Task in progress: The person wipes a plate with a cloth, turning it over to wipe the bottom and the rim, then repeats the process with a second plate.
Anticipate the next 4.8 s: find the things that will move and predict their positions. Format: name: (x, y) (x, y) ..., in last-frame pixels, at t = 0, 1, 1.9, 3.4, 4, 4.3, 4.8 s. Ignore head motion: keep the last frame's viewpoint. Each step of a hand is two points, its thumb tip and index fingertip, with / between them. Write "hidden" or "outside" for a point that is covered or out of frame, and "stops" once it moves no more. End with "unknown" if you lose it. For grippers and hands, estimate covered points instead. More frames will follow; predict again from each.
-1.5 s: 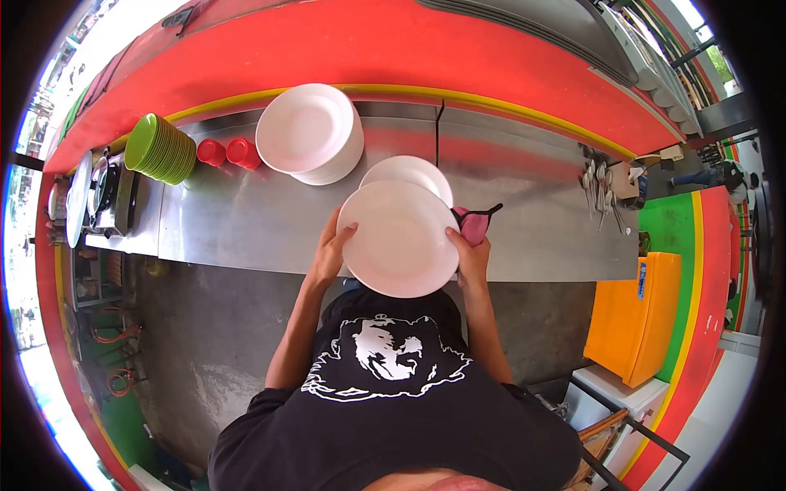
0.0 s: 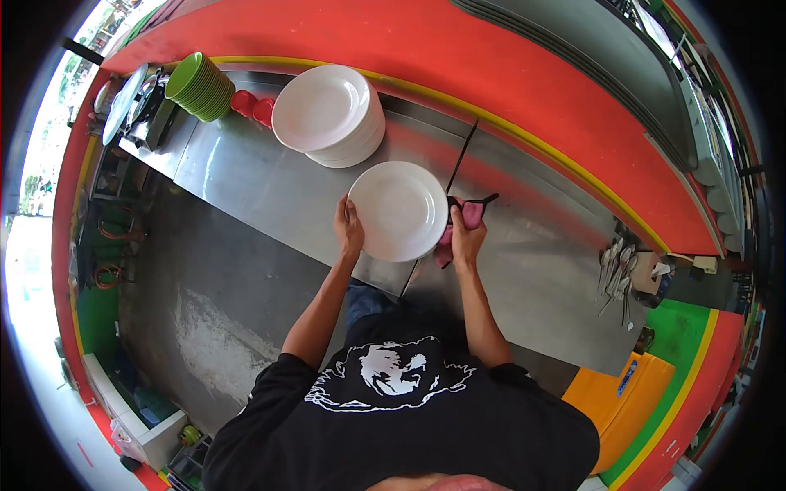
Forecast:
white plate: (321, 108) (321, 108) (321, 106) (274, 161) (293, 206) (297, 221) (320, 265)
pink and black cloth: (462, 225) (379, 189) (348, 134) (278, 148) (290, 203) (279, 252) (310, 253)
left hand: (351, 199)/(351, 192) (273, 173)/(287, 160) (273, 96)/(282, 88) (222, 138)/(247, 139) (234, 188)/(259, 195) (237, 209)/(263, 207) (257, 245)/(278, 236)
right hand: (456, 207)/(460, 202) (385, 173)/(400, 158) (348, 110)/(350, 116) (259, 168)/(269, 128) (268, 229)/(279, 188) (266, 289)/(266, 251) (277, 277)/(284, 239)

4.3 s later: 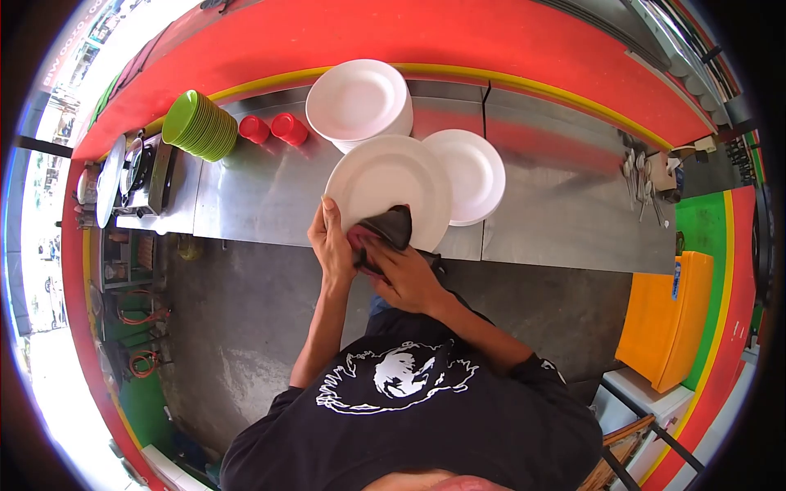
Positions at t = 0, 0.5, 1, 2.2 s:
white plate: (387, 199) (427, 239) (418, 249) (430, 223)
pink and black cloth: (381, 234) (419, 220) (434, 214) (451, 266)
left hand: (327, 198)/(350, 193) (362, 228)/(378, 216) (363, 237)/(377, 229) (378, 260)/(391, 241)
right hand: (375, 281)/(367, 237) (387, 261)/(387, 215) (411, 251)/(417, 214) (457, 239)/(457, 231)

